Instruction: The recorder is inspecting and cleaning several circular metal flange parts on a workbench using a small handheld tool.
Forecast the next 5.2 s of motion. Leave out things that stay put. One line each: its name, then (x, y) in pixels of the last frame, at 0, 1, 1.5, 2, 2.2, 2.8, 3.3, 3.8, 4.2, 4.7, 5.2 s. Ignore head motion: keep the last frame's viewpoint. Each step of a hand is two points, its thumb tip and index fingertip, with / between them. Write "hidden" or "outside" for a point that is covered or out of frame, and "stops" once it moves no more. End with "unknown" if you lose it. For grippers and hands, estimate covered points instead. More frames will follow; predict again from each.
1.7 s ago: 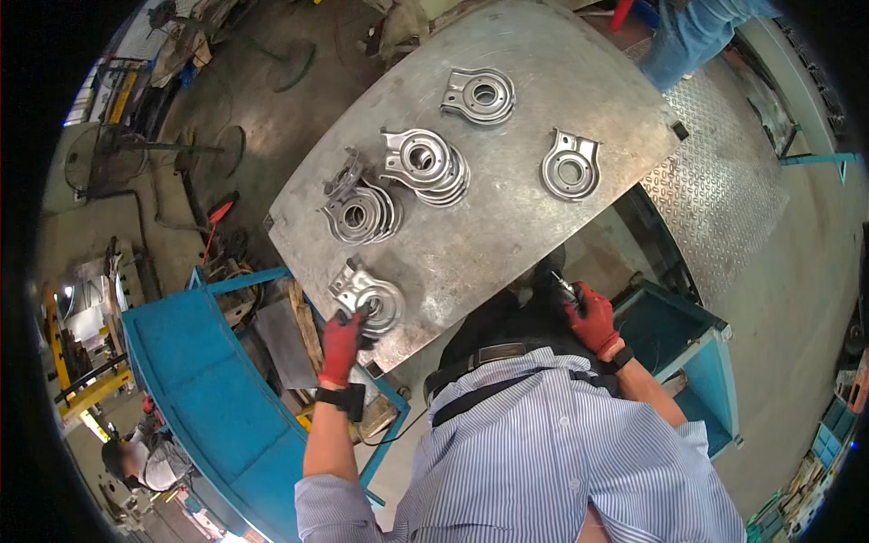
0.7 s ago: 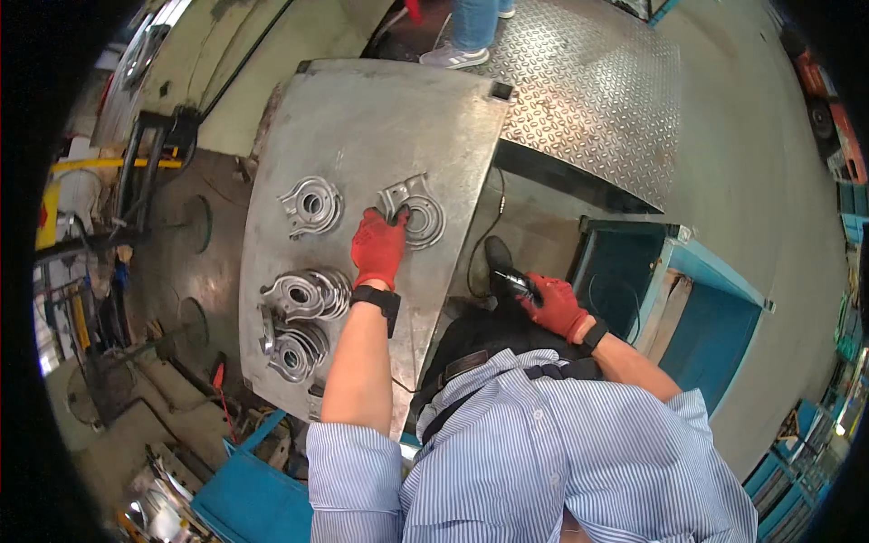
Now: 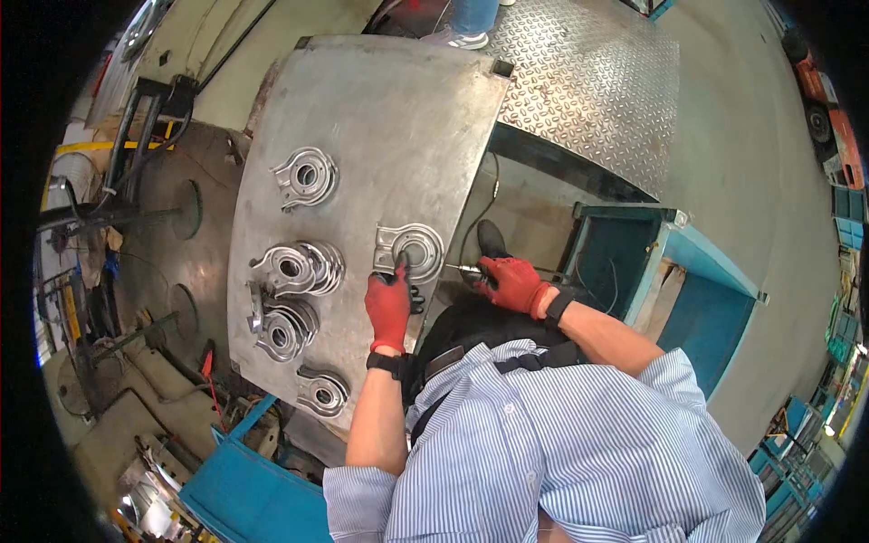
small handheld pneumatic grinder: (474, 271) (469, 268) (464, 273) (462, 270) (462, 270) (500, 257) (476, 272) (424, 267) (435, 249) (462, 216) (524, 194)
circular metal flange: (411, 252) (411, 251) (411, 251) (408, 251) (408, 251) (389, 331) (319, 389) stops
left hand: (402, 265)/(390, 280) (407, 264)/(386, 267) (405, 263)/(385, 266) (402, 263)/(383, 263) (403, 263)/(382, 264) (387, 345)/(360, 343) (314, 406)/(300, 413) (395, 320)/(393, 302) (428, 254)/(436, 250) (461, 222)/(461, 218) (173, 2)/(163, 24)
right hand: (480, 288)/(482, 263) (471, 285)/(479, 267) (465, 287)/(473, 269) (463, 287)/(470, 268) (463, 286)/(470, 264) (496, 272)/(496, 253) (483, 288)/(481, 259) (431, 290)/(417, 239) (456, 283)/(446, 216) (491, 244)/(489, 213) (535, 223)/(542, 198)

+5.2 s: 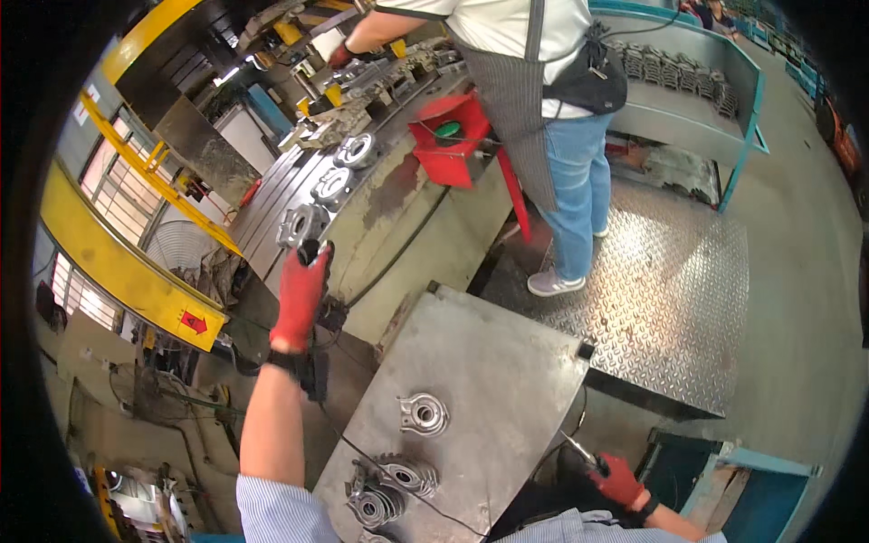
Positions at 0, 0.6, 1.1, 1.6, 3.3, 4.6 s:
small handheld pneumatic grinder: (585, 455) (619, 465) (602, 464) (585, 471) (521, 534) (515, 524)
circular metal flange: (303, 225) (300, 221) (301, 244) (454, 435) (474, 511) (469, 504)
circular metal flange: hidden hidden hidden (459, 442) (487, 464) (487, 464)
left hand: (331, 249)/(321, 257) (336, 236)/(306, 217) (312, 254)/(291, 239) (433, 437)/(439, 429) (467, 516)/(469, 523) (466, 511)/(470, 515)
right hand: (589, 477)/(599, 457) (618, 482)/(624, 475) (600, 487)/(609, 473) (590, 491)/(596, 471) outside/(529, 530) (517, 535)/(528, 526)

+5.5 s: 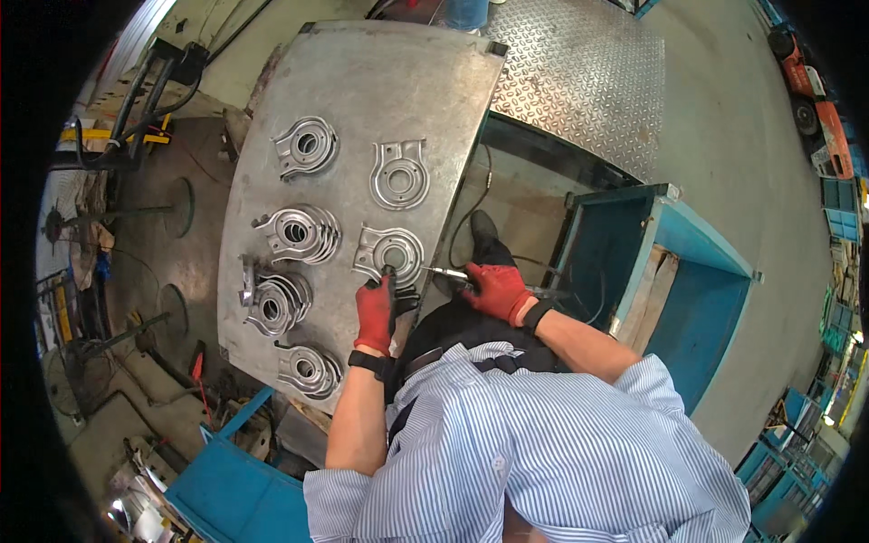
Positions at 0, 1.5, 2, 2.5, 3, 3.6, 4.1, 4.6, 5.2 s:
small handheld pneumatic grinder: (454, 274) (453, 276) (452, 276) (446, 279) (450, 273) (483, 268) (493, 253) (508, 241) (480, 242)
circular metal flange: (390, 255) (388, 255) (386, 257) (384, 256) (388, 256) (324, 362) (294, 364) stops
circular metal flange: (399, 176) (399, 176) (399, 176) (399, 176) (399, 176) (399, 176) (399, 176) (398, 181) (412, 216)
left hand: (387, 275)/(396, 281) (385, 272)/(397, 280) (384, 270)/(397, 279) (383, 272)/(395, 280) (386, 272)/(397, 281) (321, 386)/(325, 391) (287, 371)/(273, 372) (389, 179)/(360, 169) (398, 231)/(380, 236)
right hand: (462, 290)/(472, 277) (463, 293)/(472, 277) (460, 295)/(467, 275) (454, 294)/(462, 277) (458, 290)/(466, 273) (487, 286)/(492, 263) (500, 269)/(500, 244) (519, 258)/(515, 234) (485, 255)/(482, 232)

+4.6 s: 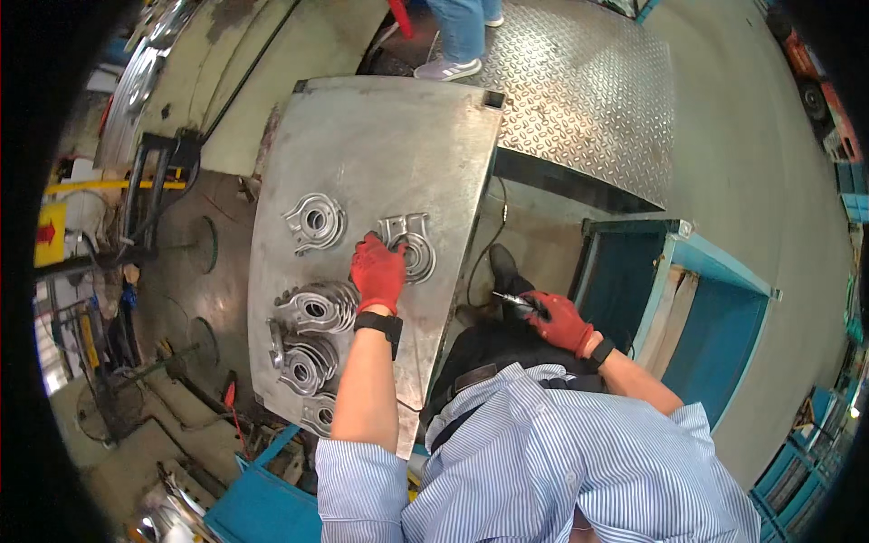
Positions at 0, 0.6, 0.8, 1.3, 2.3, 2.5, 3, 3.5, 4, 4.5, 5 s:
small handheld pneumatic grinder: (517, 303) (490, 304) (486, 302) (480, 299) (475, 304) (476, 304) (476, 301) (478, 298) (491, 281) (500, 302) (482, 323)
circular metal flange: (409, 250) (424, 283) (423, 285) (424, 284) (420, 283) (421, 283) (421, 281) (424, 280) (432, 280) (370, 408) (326, 413)
left hand: (401, 246)/(373, 237) (414, 297)/(397, 300) (416, 297)/(400, 302) (419, 296)/(404, 293) (415, 291)/(405, 291) (416, 292)/(405, 288) (418, 291)/(402, 289) (421, 290)/(402, 291) (433, 291)/(403, 295) (369, 414)/(347, 414) (316, 422)/(308, 425)
right hand: (528, 318)/(524, 295) (496, 317)/(493, 293) (489, 314)/(489, 293) (482, 311)/(484, 291) (477, 316)/(484, 300) (477, 316)/(485, 300) (479, 314)/(486, 297) (480, 313)/(488, 297) (490, 299)/(496, 280) (501, 314)/(503, 293) (487, 335)/(490, 313)

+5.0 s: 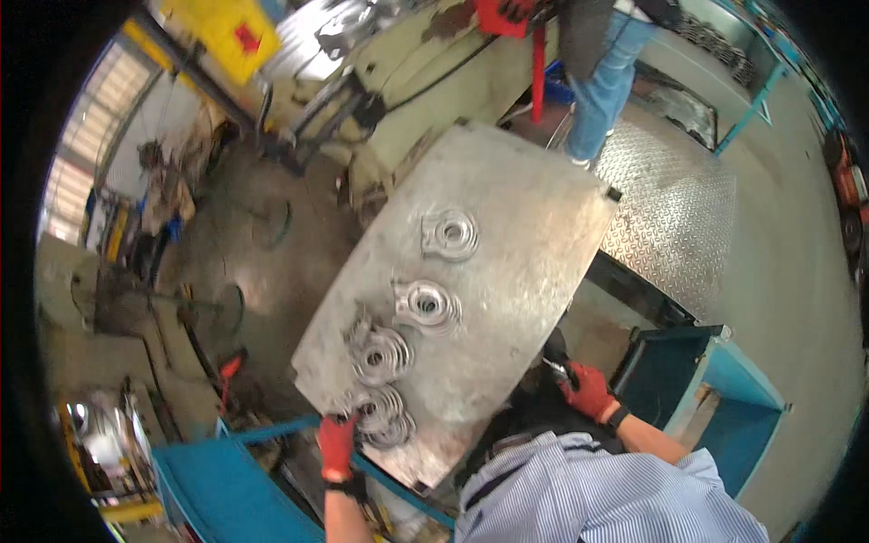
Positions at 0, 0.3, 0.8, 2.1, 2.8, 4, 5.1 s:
small handheld pneumatic grinder: (559, 371) (570, 356) (632, 315) (625, 317) (597, 348) (596, 335) (575, 361)
circular metal flange: hidden (354, 27) (354, 27) (496, 151) (522, 306) (520, 280) (493, 348)
circular metal flange: hidden hidden hidden (501, 158) (521, 312) (522, 286) (523, 282)
left hand: (357, 414)/(342, 415) (344, 380)/(318, 378) (391, 54)/(359, 47) (456, 146)/(473, 138) (508, 334)/(508, 335) (509, 293)/(499, 293) (486, 361)/(473, 362)
right hand: (561, 382)/(568, 364) (567, 367)/(574, 352) (627, 323)/(633, 313) (622, 328)/(626, 317) (593, 358)/(598, 345) (594, 345)/(601, 329) (576, 375)/(580, 354)

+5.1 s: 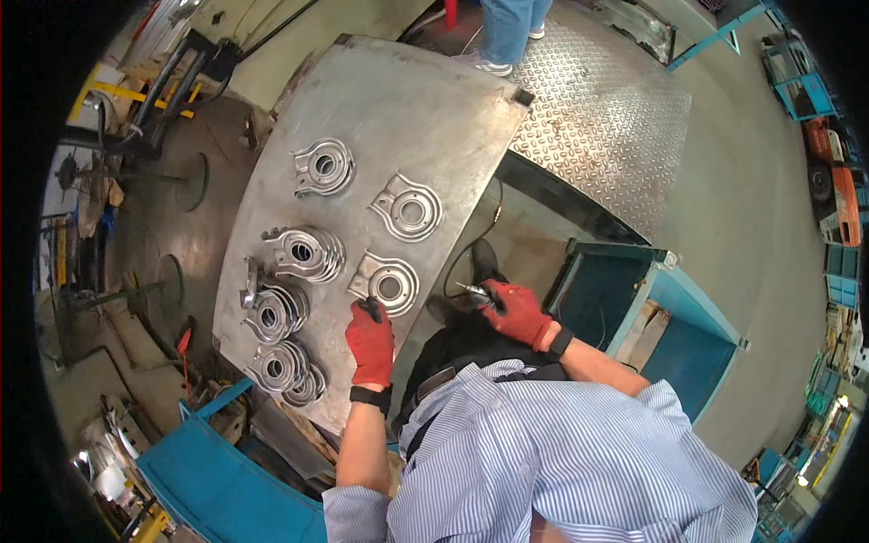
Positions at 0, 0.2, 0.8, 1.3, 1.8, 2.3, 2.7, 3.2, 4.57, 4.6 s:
small handheld pneumatic grinder: (479, 293) (458, 306) (441, 303) (444, 302) (445, 304) (466, 296) (483, 277) (489, 265) (474, 265) (473, 266)
circular metal flange: (386, 285) (392, 283) (393, 281) (392, 281) (393, 281) (372, 310) (355, 320) (331, 334) stops
circular metal flange: (409, 209) (409, 209) (409, 209) (409, 209) (409, 209) (409, 209) (409, 209) (413, 223) (423, 235) (424, 236)
left hand: (379, 301)/(367, 304) (384, 303)/(371, 306) (393, 295)/(369, 294) (392, 293)/(369, 293) (392, 292)/(370, 293) (372, 319)/(347, 321) (356, 303)/(343, 306) (401, 239)/(385, 240) (415, 255)/(396, 251) (415, 255)/(396, 252)
right hand: (481, 310)/(485, 285) (465, 320)/(466, 297) (445, 317)/(449, 295) (447, 319)/(454, 302) (446, 320)/(452, 302) (462, 309)/(469, 288) (482, 291)/(490, 270) (490, 279)/(496, 261) (474, 282)/(482, 266) (474, 281)/(483, 266)

